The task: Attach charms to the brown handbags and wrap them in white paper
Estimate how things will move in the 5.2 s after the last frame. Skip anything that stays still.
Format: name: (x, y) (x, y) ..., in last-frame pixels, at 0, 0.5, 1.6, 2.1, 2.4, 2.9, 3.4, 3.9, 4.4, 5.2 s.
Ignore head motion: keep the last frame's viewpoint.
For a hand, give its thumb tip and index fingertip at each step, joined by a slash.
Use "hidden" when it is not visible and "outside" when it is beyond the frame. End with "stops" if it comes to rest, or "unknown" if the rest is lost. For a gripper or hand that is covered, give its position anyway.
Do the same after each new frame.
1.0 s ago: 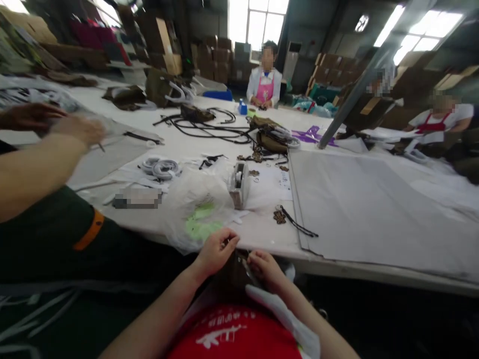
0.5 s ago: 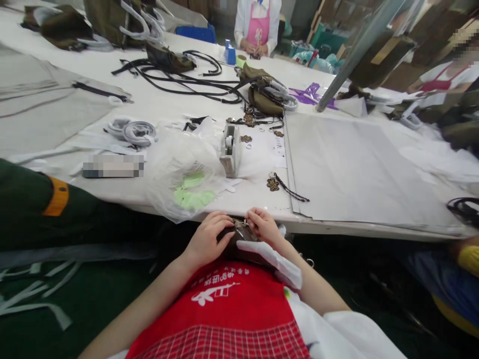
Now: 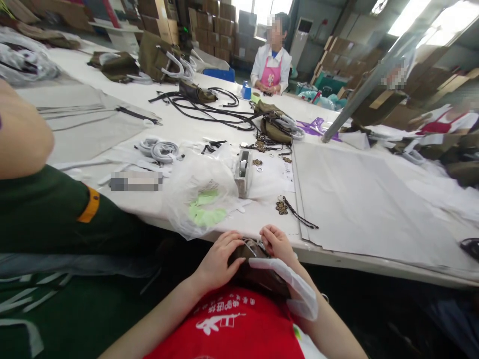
brown handbag with white-wrapped handles: (253, 267) (260, 262) (262, 267) (261, 263) (264, 268) (261, 268) (257, 241) (259, 232) stops
brown flower charm with dark cord and metal ring: (287, 207) (287, 207) (287, 207) (287, 207) (287, 207) (287, 207) (287, 207) (287, 207) (288, 201) (272, 251)
left hand: (242, 259)/(246, 247) (241, 258)/(237, 229) (237, 257)/(231, 253) (240, 239)/(244, 242) (237, 243)/(239, 242) (230, 244)/(231, 244) (232, 215)/(235, 218) (228, 207)/(223, 209) (261, 262)/(265, 226) (277, 264)/(278, 248)
right hand: (264, 229)/(262, 235) (268, 212)/(268, 218) (251, 217)/(253, 219) unknown

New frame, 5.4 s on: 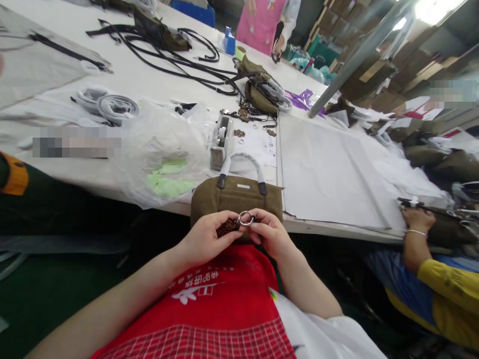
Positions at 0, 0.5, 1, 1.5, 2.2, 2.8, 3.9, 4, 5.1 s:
brown handbag with white-wrapped handles: (237, 203) (237, 203) (237, 203) (237, 203) (237, 203) (237, 203) (245, 212) (244, 212) (234, 232)
brown flower charm with dark cord and metal ring: (238, 222) (235, 223) (238, 228) (243, 232) (255, 228) (256, 226) (284, 208) (283, 208) (273, 207)
left hand: (242, 233)/(246, 225) (232, 227)/(238, 226) (231, 223)/(237, 223) (243, 224)/(237, 229) (260, 213)/(252, 220) (268, 207)/(264, 214) (272, 172)/(262, 174) (271, 167)/(262, 169) (269, 201)/(263, 200)
right hand: (250, 226)/(245, 221) (246, 223)/(244, 212) (243, 226)/(236, 220) (247, 223)/(244, 225) (264, 214)/(256, 218) (282, 208)/(274, 214) (290, 181)/(284, 184) (280, 182)/(275, 185) (273, 214)/(271, 199)

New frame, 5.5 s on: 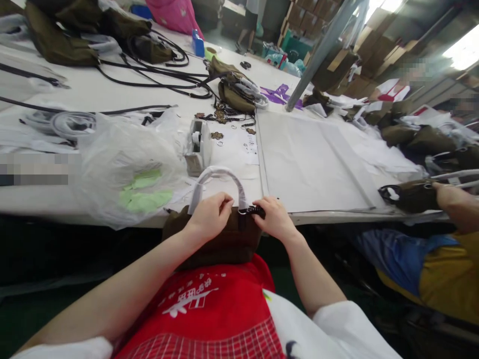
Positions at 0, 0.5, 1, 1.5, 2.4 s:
brown flower charm with dark cord and metal ring: (254, 210) (247, 218) (240, 220) (243, 218) (236, 234)
left hand: (233, 203)/(234, 204) (238, 219)/(241, 226) (239, 224)/(236, 233) (237, 222)/(236, 228) (176, 194)/(178, 194)
right hand: (255, 214)/(251, 206) (252, 226)/(248, 223) (257, 213)/(241, 204) (250, 218)/(246, 217) (243, 187)/(238, 196)

